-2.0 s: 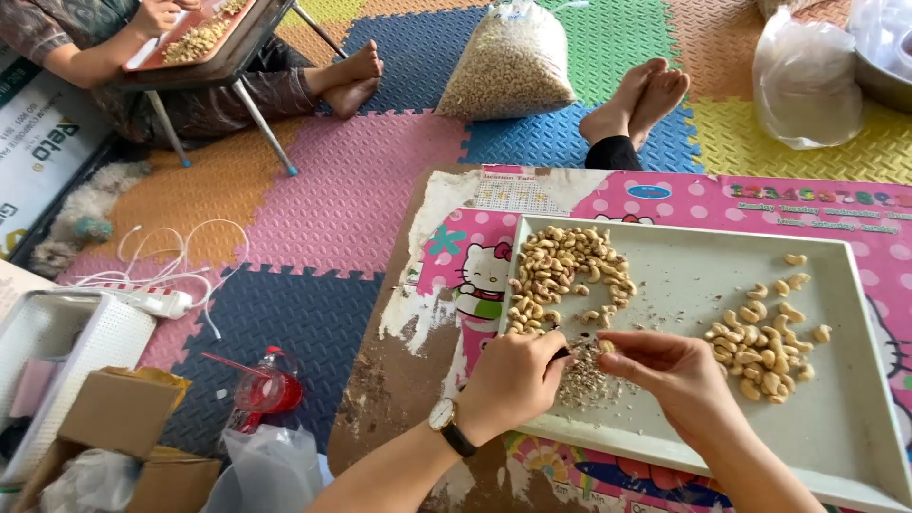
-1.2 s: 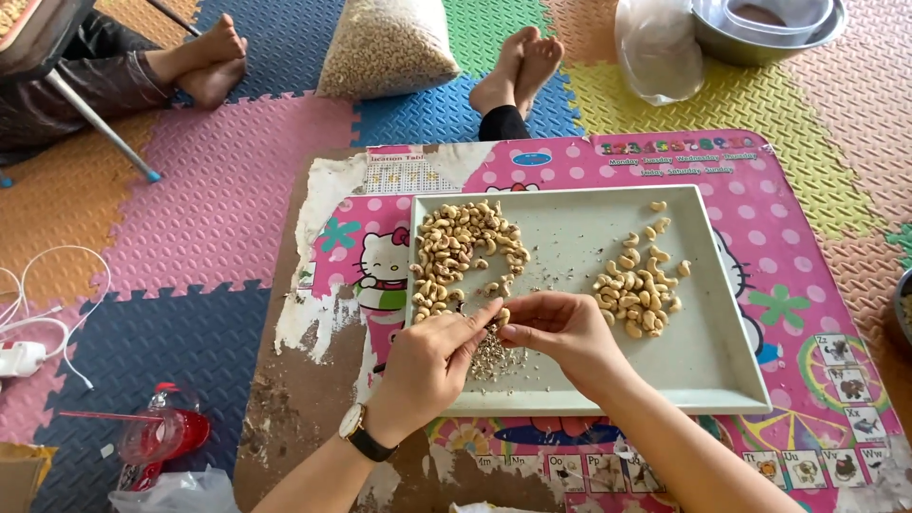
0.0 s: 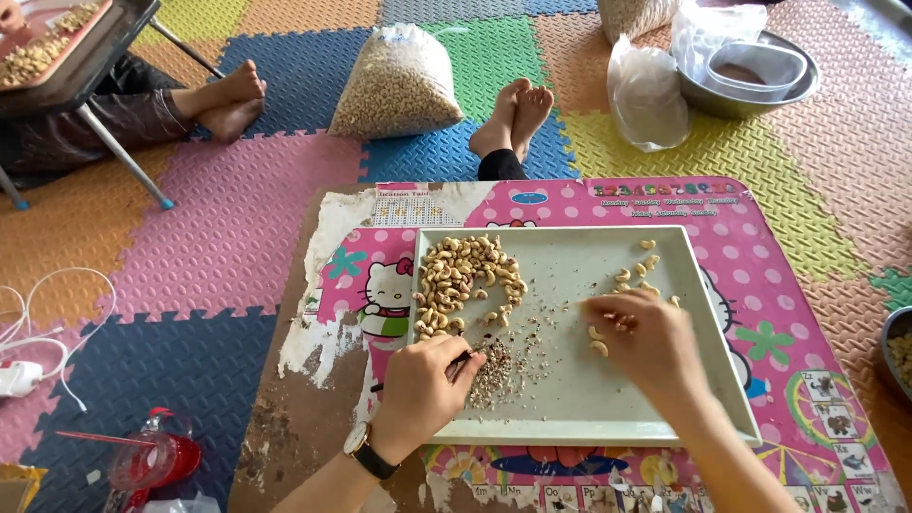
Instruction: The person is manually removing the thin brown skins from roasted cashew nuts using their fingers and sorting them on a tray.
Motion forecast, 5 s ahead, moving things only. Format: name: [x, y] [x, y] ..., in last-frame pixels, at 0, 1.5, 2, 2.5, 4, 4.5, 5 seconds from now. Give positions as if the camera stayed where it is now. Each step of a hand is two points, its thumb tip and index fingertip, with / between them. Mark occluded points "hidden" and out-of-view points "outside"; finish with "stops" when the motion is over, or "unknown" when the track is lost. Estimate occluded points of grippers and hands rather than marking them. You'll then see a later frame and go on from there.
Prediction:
cashew nut: hidden hidden [483, 272] [496, 346] stops
left hand: [479, 358]/[465, 362] [450, 355]/[463, 344] [469, 366]/[466, 353] [469, 363]/[478, 316] [459, 361]/[491, 324] [461, 366]/[496, 324] [459, 369]/[495, 324]
right hand: [594, 323]/[588, 301] [496, 284]/[492, 287] [486, 285]/[477, 274] [513, 354]/[493, 341] stops

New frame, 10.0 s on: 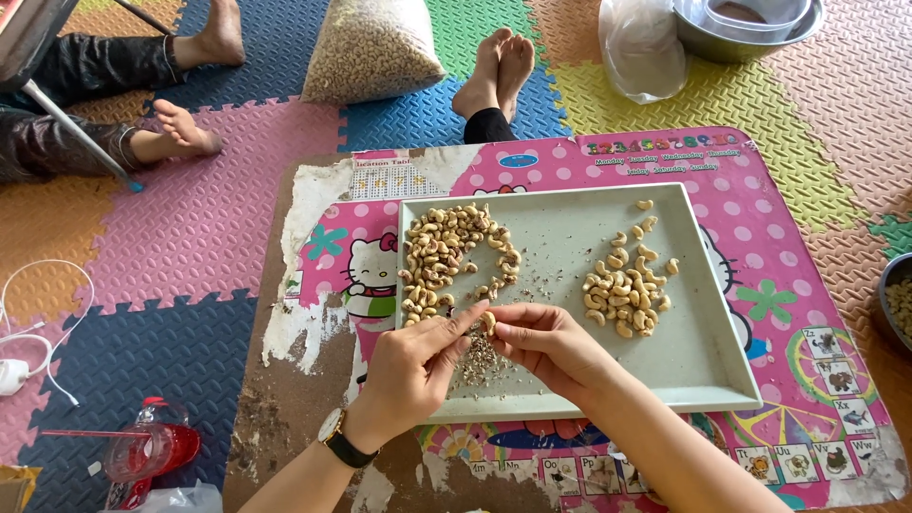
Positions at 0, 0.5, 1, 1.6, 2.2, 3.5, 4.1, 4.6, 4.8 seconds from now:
small black peeling knife: [466, 336] [468, 340] [462, 340] [463, 340] [459, 343] [441, 351] [434, 348] [458, 344] [456, 342]

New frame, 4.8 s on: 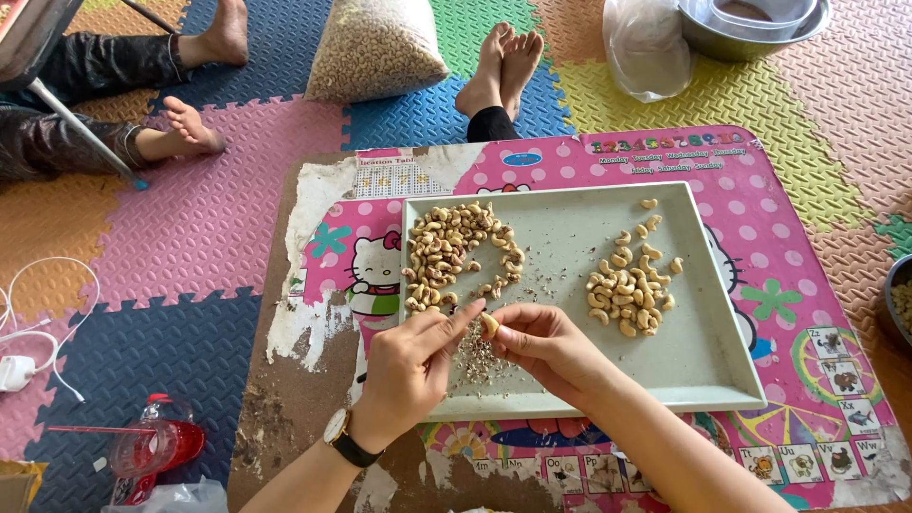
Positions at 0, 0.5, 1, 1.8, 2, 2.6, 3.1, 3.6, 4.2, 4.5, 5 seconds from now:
small black peeling knife: [456, 339] [430, 322] [438, 325] [451, 337] [454, 341] [459, 342] [456, 343] [453, 346] [466, 347] stops
cashew nut: [473, 265] [473, 265] [473, 265] [486, 312] [488, 321] [491, 326] [489, 324] [489, 322] [500, 321] [513, 322] [510, 324]
left hand: [451, 340]/[481, 303] [452, 313]/[443, 312] [458, 322]/[445, 325] [456, 341]/[467, 292] [451, 354]/[481, 303] [456, 360]/[485, 313] [449, 358]/[483, 314] [447, 351]/[485, 311] [461, 349]/[493, 312] [470, 354]/[501, 324] [468, 361]/[500, 328]
right hand: [502, 334]/[488, 325] [538, 311]/[534, 301] [546, 269]/[537, 245] [501, 312]/[482, 303] [506, 319]/[487, 310] [503, 325]/[489, 318] [503, 323]/[488, 314] [506, 320]/[493, 312] [517, 314]/[504, 310] [530, 319]/[518, 314] [526, 322]/[512, 310]

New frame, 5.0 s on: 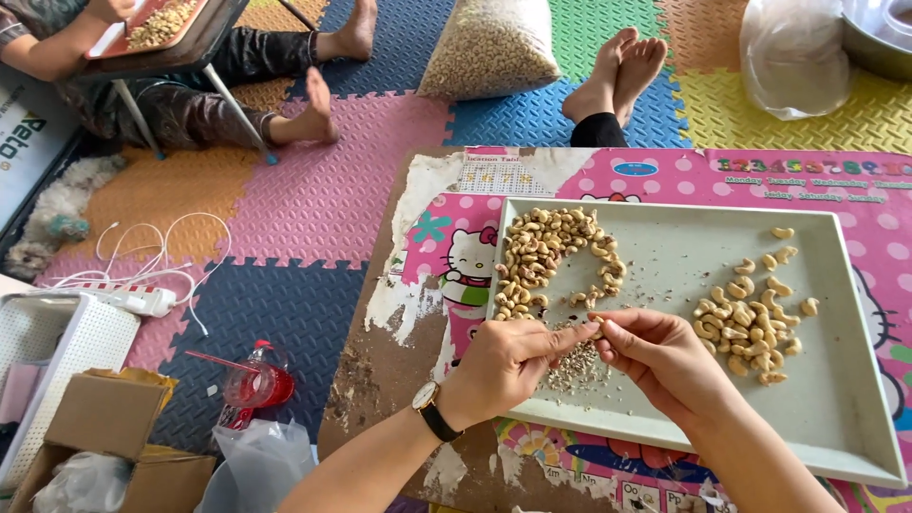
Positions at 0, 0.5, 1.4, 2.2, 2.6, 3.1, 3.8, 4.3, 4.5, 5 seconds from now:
small black peeling knife: [553, 351] [551, 342] [563, 341] [565, 338] [559, 337] [570, 341] [552, 340] [545, 341] [557, 338] [570, 343]
cashew nut: [597, 329] [586, 322] [584, 325] stops
left hand: [552, 359]/[594, 330] [550, 347]/[591, 324] [560, 356]/[591, 311] [552, 348]/[592, 308] [562, 336]/[594, 310] [567, 345]/[597, 314] [555, 341]/[591, 315] [555, 334]/[585, 310] [564, 335]/[592, 314] [571, 345]/[597, 316]
right hand: [615, 330]/[600, 315] [602, 324]/[591, 315] [596, 329]/[584, 321] [596, 326]/[583, 322] [593, 322]/[581, 316] [592, 326]/[583, 321] [593, 321]/[581, 317] [595, 320]/[580, 315] [591, 320]/[578, 313] [589, 326]/[579, 326]

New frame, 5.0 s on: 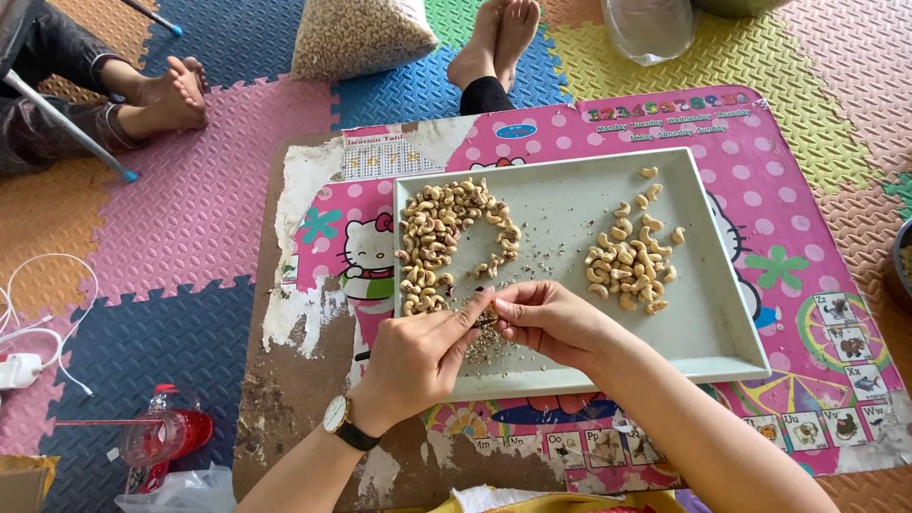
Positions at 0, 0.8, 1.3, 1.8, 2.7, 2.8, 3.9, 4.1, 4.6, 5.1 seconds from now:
small black peeling knife: [476, 325] [463, 325] [458, 327] [466, 321] [463, 312] [465, 315] [467, 316] [467, 316] [464, 319] [452, 320]
left hand: [477, 326]/[498, 293] [468, 320]/[493, 291] [465, 323]/[492, 295] [468, 323]/[496, 292] [465, 318]/[486, 276] [469, 320]/[492, 280] [461, 327]/[484, 278] [460, 329]/[487, 278] [453, 324]/[486, 278] [456, 317]/[482, 282]

